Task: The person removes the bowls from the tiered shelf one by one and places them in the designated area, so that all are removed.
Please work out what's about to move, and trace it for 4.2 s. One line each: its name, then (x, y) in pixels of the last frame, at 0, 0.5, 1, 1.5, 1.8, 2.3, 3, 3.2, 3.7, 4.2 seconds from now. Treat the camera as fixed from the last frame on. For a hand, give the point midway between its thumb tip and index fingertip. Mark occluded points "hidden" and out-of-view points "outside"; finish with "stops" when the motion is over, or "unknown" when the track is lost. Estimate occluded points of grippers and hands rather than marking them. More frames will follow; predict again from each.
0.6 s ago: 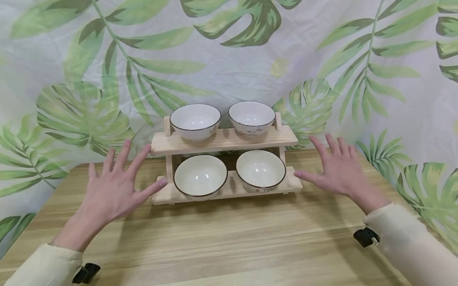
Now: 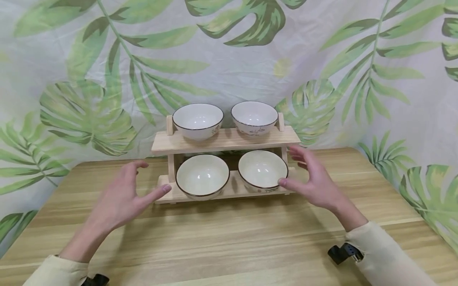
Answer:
large cream bowl with brown rim: (263, 171) (263, 171) (262, 170) (262, 170) (262, 170) (263, 170) (266, 171) (265, 172) (263, 180) (260, 189)
left hand: (150, 174) (162, 177) (166, 181) stops
right hand: (275, 163) (260, 166) (258, 169) (258, 168) (259, 168) (258, 167) (261, 169) (260, 171) (258, 177) (255, 185)

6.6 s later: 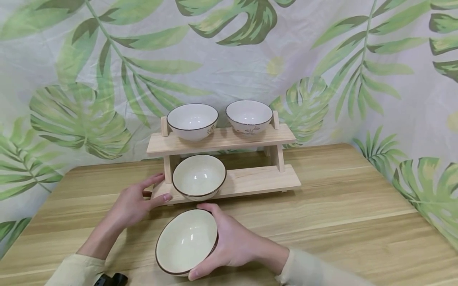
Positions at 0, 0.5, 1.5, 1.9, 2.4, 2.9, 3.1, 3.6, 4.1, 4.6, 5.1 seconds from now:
right hand: (186, 235) (183, 235) (203, 220) (213, 198) (213, 184) (205, 179) (203, 178) (199, 175) (197, 174) unknown

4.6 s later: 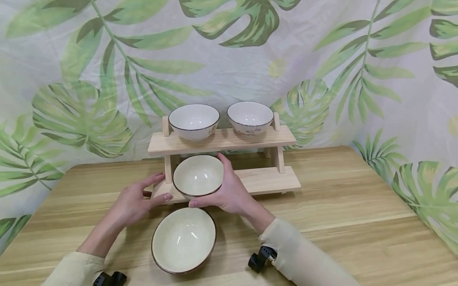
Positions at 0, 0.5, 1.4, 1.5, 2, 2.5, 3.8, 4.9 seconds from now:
cream bowl with brown rim: (198, 177) (198, 176) (206, 178) (209, 178) (222, 179) (235, 185) (246, 214) (244, 222)

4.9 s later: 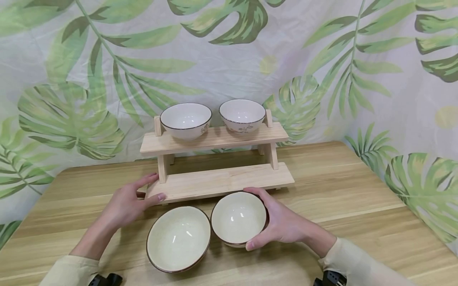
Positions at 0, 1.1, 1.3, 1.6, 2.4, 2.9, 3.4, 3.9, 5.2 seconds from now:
right hand: (236, 214) (236, 217) (237, 217) (237, 212) (249, 163) (255, 134) (253, 124) (248, 119) (240, 113)

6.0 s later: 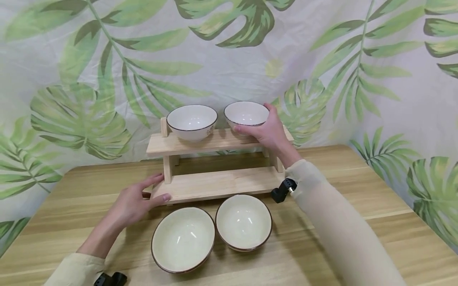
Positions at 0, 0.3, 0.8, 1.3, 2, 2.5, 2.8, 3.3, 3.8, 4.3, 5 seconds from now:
white patterned bowl with speckled rim: (247, 118) (248, 118) (257, 121) (264, 125) (276, 137) (282, 151) (289, 162) (296, 185) (297, 199) (297, 207) (298, 211)
right hand: (242, 115) (243, 115) (253, 118) (260, 122) (272, 134) (278, 149) (283, 160) (289, 183) (292, 196) (292, 203) (295, 209)

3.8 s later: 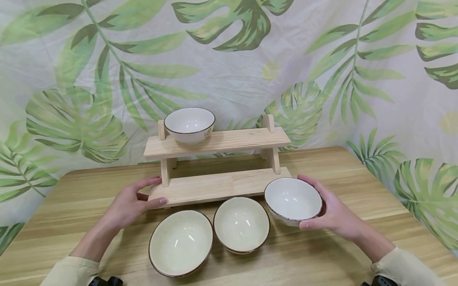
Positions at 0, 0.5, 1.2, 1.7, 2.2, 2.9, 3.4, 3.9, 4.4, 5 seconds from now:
white patterned bowl with speckled rim: (293, 201) (294, 209) (295, 214) stops
right hand: (289, 198) (289, 205) (292, 210) (292, 213) (293, 204) (277, 166) (253, 151) (237, 136) (219, 125) (203, 118)

